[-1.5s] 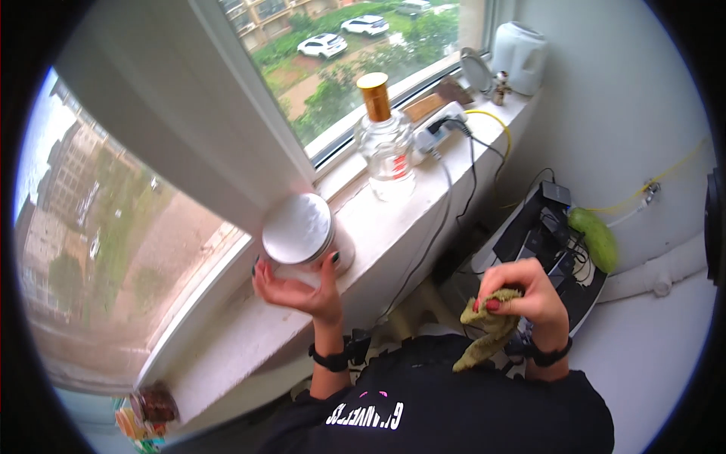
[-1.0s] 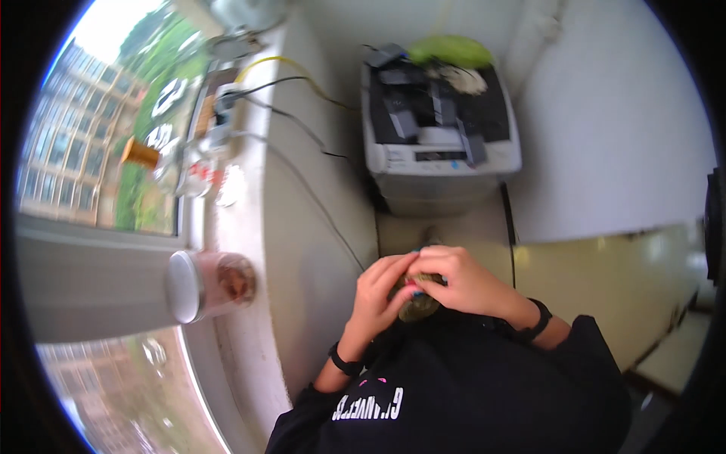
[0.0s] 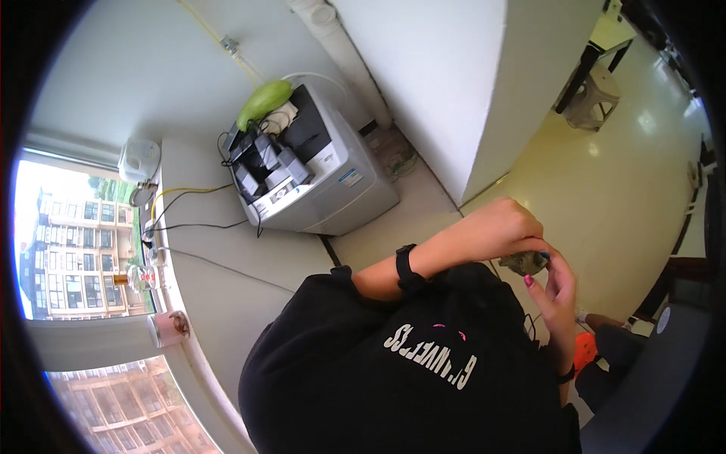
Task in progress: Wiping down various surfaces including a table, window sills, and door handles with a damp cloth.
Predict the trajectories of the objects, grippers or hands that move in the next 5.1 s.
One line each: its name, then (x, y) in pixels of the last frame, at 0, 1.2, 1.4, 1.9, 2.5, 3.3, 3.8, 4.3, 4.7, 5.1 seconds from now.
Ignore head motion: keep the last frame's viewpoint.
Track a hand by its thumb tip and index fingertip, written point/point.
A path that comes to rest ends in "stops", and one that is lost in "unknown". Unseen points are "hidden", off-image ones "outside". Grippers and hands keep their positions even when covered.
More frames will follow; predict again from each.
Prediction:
green cleaning cloth: (524, 262) (663, 115) (655, 101) (686, 101) hidden hidden hidden hidden hidden hidden
left hand: (543, 254)/(538, 243) (650, 89)/(645, 105) (640, 85)/(638, 89) (673, 77)/(674, 85) unknown
right hand: (528, 278)/(535, 248) (679, 132)/(670, 127) (670, 115)/(669, 115) unknown

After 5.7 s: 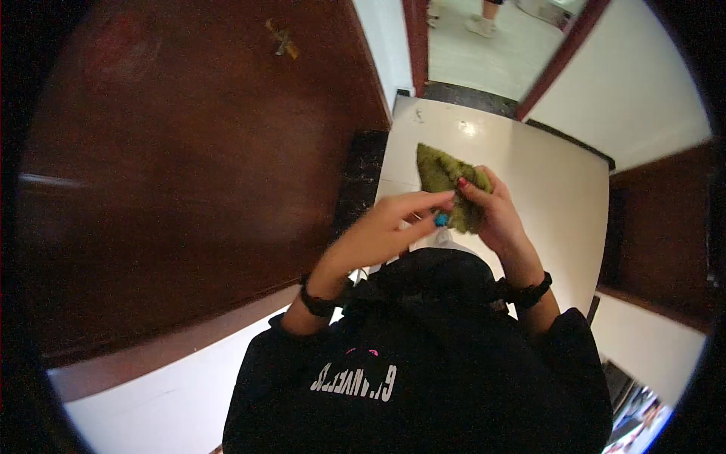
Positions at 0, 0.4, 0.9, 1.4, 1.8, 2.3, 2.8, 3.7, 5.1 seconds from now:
green cleaning cloth: (451, 184) (409, 5) outside outside outside outside outside outside outside
dark brown wooden door with brass handle: (193, 170) (184, 160) (198, 138) (201, 139) (189, 149) (174, 138) (157, 146) (166, 174) hidden
left hand: (423, 220)/(440, 193) (279, 57)/(273, 57) (305, 62)/(294, 64) (292, 60)/(287, 63) (285, 76)/(284, 82) (255, 83)/(255, 94) (236, 89)/(235, 99) (225, 89)/(225, 97) (256, 0)/outside
right hand: (465, 178)/(466, 175) (427, 3)/outside outside outside outside outside outside outside outside

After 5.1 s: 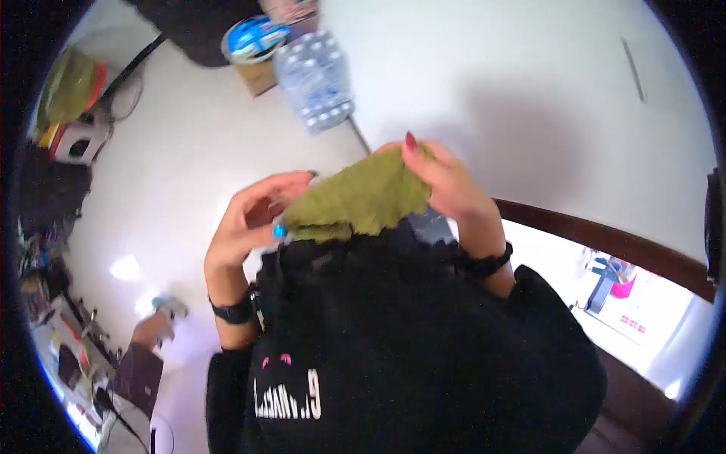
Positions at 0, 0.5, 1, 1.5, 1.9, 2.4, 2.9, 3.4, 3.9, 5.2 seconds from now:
green cleaning cloth: (357, 199) (132, 100) (105, 65) (162, 48) (184, 67) (185, 69) (171, 106) (169, 152) (157, 162) (154, 156)
dark brown wooden door with brass handle: hidden hidden hidden hidden hidden hidden (427, 335) (557, 348) (554, 319) (474, 404)
left hand: (290, 248)/(305, 185) (102, 143)/(111, 141) (59, 97)/(96, 77) (224, 339)/(231, 340) (241, 333)/(247, 334) (275, 327)/(280, 328) (418, 286)/(419, 290) (477, 262)/(477, 268) (492, 239)/(510, 258) (440, 305)/(444, 344)
right hand: (401, 150)/(370, 175) outside/(168, 38) (129, 28)/(137, 24) (162, 30)/(173, 26) (185, 43)/(197, 43) (185, 45)/(191, 49) (159, 84)/(163, 87) (140, 138)/(146, 143) (127, 157)/(137, 164) (125, 153)/(135, 163)

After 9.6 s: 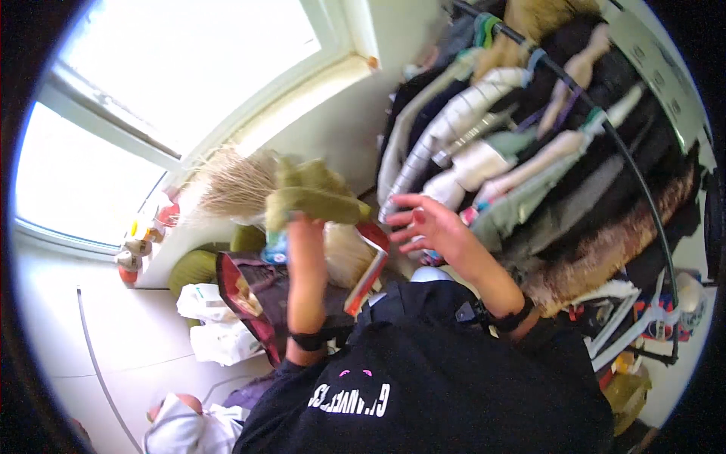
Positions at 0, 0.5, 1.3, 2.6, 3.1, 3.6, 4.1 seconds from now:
green cleaning cloth: (312, 195) (303, 97) (294, 34) (216, 326) (199, 240) (188, 212) (224, 87)
white-framed sliding window sash with dusty glass: (187, 62) (187, 62) (187, 62) (210, 57) (199, 42) (186, 52) (148, 53)
left hand: (286, 212)/(291, 190) (292, 188)/(267, 160) (220, 157)/(214, 153) (194, 335)/(200, 330) (185, 261)/(174, 251) (179, 221)/(171, 213) (213, 90)/(208, 83)
right hand: (419, 216)/(396, 202) (312, 81)/(310, 83) (300, 34)/(291, 33) (314, 6)/(339, 2) outside outside (191, 35)/(212, 21)

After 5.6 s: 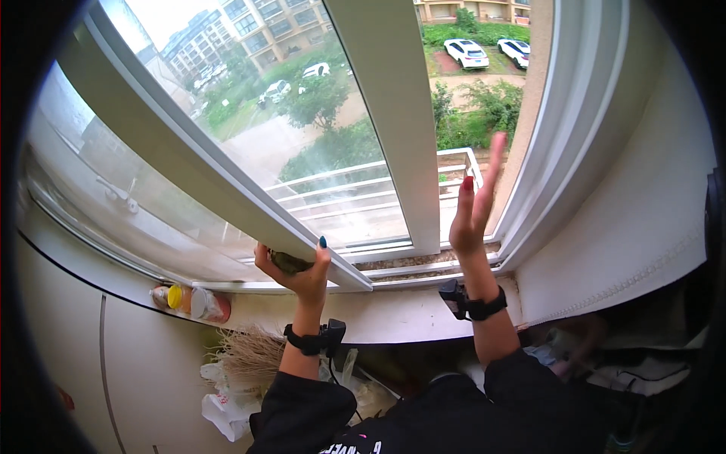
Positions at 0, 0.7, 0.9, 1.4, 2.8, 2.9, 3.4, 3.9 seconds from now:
green cleaning cloth: (289, 261) (281, 265) (278, 278) hidden (293, 265) (291, 265) (293, 256) (391, 233)
white-framed sliding window sash with dusty glass: (142, 187) (169, 297) (204, 313) hidden (134, 193) (132, 195) (141, 192) (146, 196)
white-framed sliding window sash with black seal: (289, 125) (249, 172) (278, 173) (263, 203) (214, 133) (237, 139) (304, 129) (309, 134)
left hand: (316, 251)/(266, 240) (307, 282)/(242, 285) (310, 289)/(246, 292) (304, 306)/(245, 315) (320, 245)/(269, 243) (316, 245)/(268, 244) (317, 236)/(275, 236) (390, 232)/(370, 197)
right hand: (468, 180)/(501, 140) (326, 222)/(332, 186) (315, 226)/(320, 182) (304, 240)/(291, 210) (338, 222)/(330, 198) (366, 218)/(358, 194) (320, 173)/(316, 127) (641, 306)/(681, 257)

